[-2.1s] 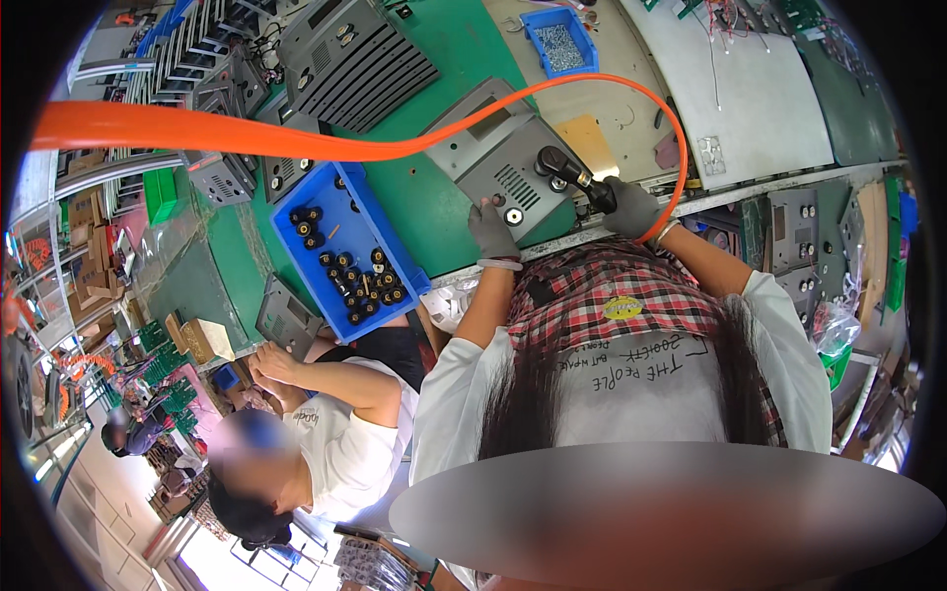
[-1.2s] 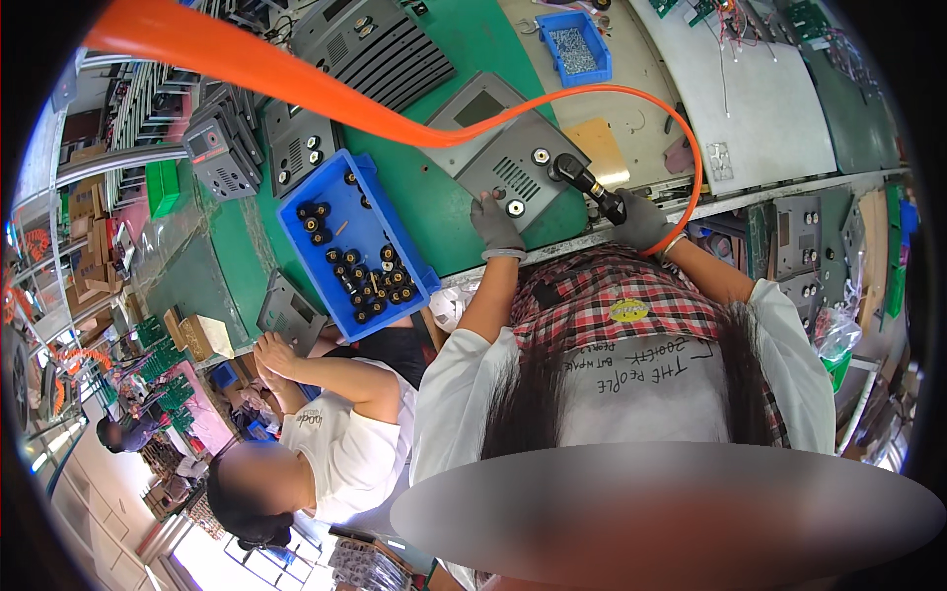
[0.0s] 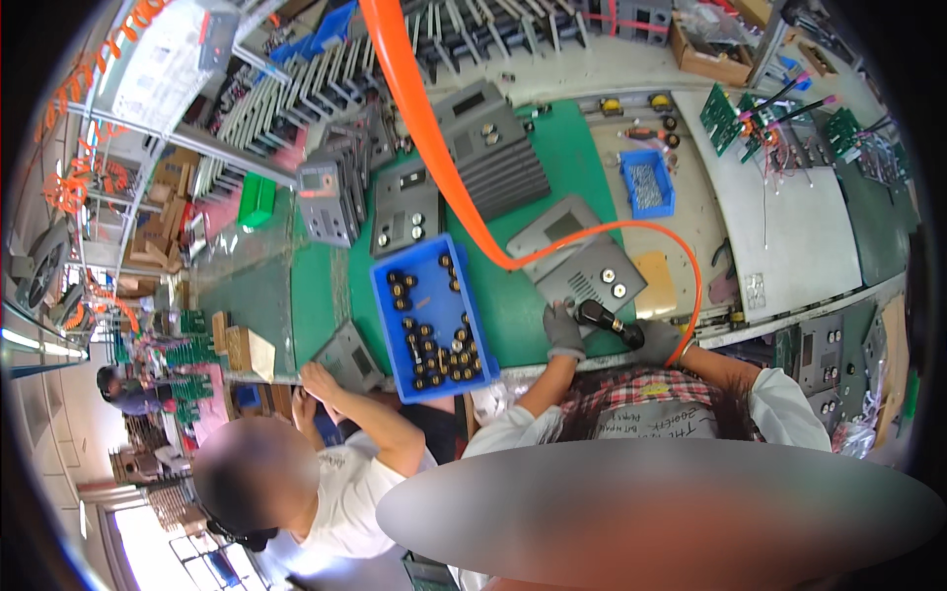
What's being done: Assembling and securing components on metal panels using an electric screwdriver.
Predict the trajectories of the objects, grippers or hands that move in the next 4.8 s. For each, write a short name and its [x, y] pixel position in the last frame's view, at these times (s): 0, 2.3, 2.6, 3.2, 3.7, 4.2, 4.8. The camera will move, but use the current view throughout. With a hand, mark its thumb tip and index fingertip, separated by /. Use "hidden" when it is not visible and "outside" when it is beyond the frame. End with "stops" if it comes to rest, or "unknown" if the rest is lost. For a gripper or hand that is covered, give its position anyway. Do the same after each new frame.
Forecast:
pneumatic driver with orange hose: [610, 322] outside outside outside stops
gray metal panel with vents: [577, 263] [466, 122] [467, 119] [527, 107] stops
black round terminal socket: hidden hidden hidden [853, 371] [853, 371] [842, 366] [864, 348]
silver hex nut: hidden hidden hidden [858, 395] [840, 390] [836, 389] [850, 378]
left hand: [556, 302]/[562, 299] [424, 159]/[423, 162] [418, 137]/[412, 139] [497, 124]/[487, 121] [839, 362]/[841, 357] [832, 366]/[840, 360] [862, 332]/[860, 343]
right hand: [633, 357]/[638, 335] outside [840, 150]/[839, 128] [835, 431]/[837, 427] [838, 393]/[841, 388] [835, 390]/[837, 388] [849, 379]/[851, 375]

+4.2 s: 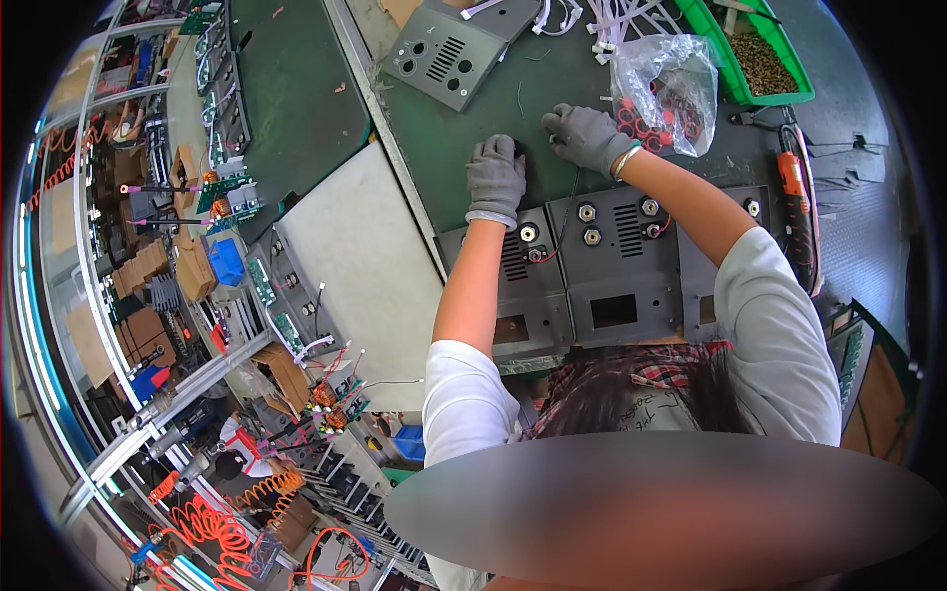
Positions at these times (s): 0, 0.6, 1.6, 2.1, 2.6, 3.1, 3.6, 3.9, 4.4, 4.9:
black round terminal socket: [515, 148] [458, 174] [451, 312] [448, 373] [450, 397] [462, 410] [462, 409] [461, 414] [471, 415] [476, 400]
silver hex nut: [556, 139] [527, 129] [461, 306] [449, 388] [465, 395] [469, 409] [461, 412] [463, 410] [470, 413] [477, 395]
left hand: [522, 158]/[507, 147] [437, 184]/[458, 164] [443, 310]/[454, 292] [439, 369]/[454, 357] [445, 397]/[452, 372] [446, 402]/[463, 382] [449, 393]/[467, 373] [449, 404]/[465, 389] [459, 400]/[481, 384] [469, 382]/[485, 370]
right hand: [559, 141]/[553, 128] [529, 139]/[521, 124] [489, 306]/[465, 310] [470, 393]/[441, 383] [488, 398]/[454, 383] [486, 414]/[453, 392] [479, 414]/[449, 399] [483, 414]/[456, 399] [484, 419]/[469, 403] [482, 406]/[477, 379]

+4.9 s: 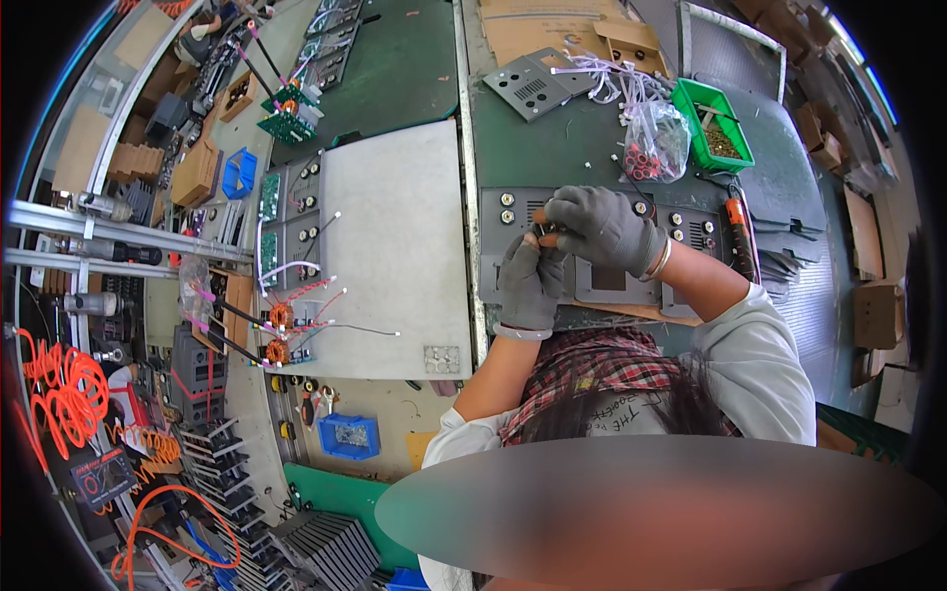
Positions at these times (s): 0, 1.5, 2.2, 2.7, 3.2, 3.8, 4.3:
black round terminal socket: [545, 230] [565, 195] [572, 200] [636, 64] hidden hidden hidden
silver hex nut: [546, 228] [566, 193] [575, 196] [637, 61] hidden hidden hidden
white conveyor pallet board: [373, 254] [373, 254] [373, 254] [373, 254] [366, 252] [366, 221] [366, 132]
left hand: [529, 234]/[546, 226] [547, 200]/[562, 188] [575, 213]/[567, 197] [458, 302]/[428, 296] [436, 372]/[431, 382] [441, 311]/[435, 325] [439, 201]/[432, 211]
right hand: [547, 241]/[549, 215] [574, 187]/[576, 176] [578, 207]/[574, 191] [623, 79]/[615, 79] [558, 194]/[547, 192] [563, 222]/[551, 219] [618, 221]/[605, 216]

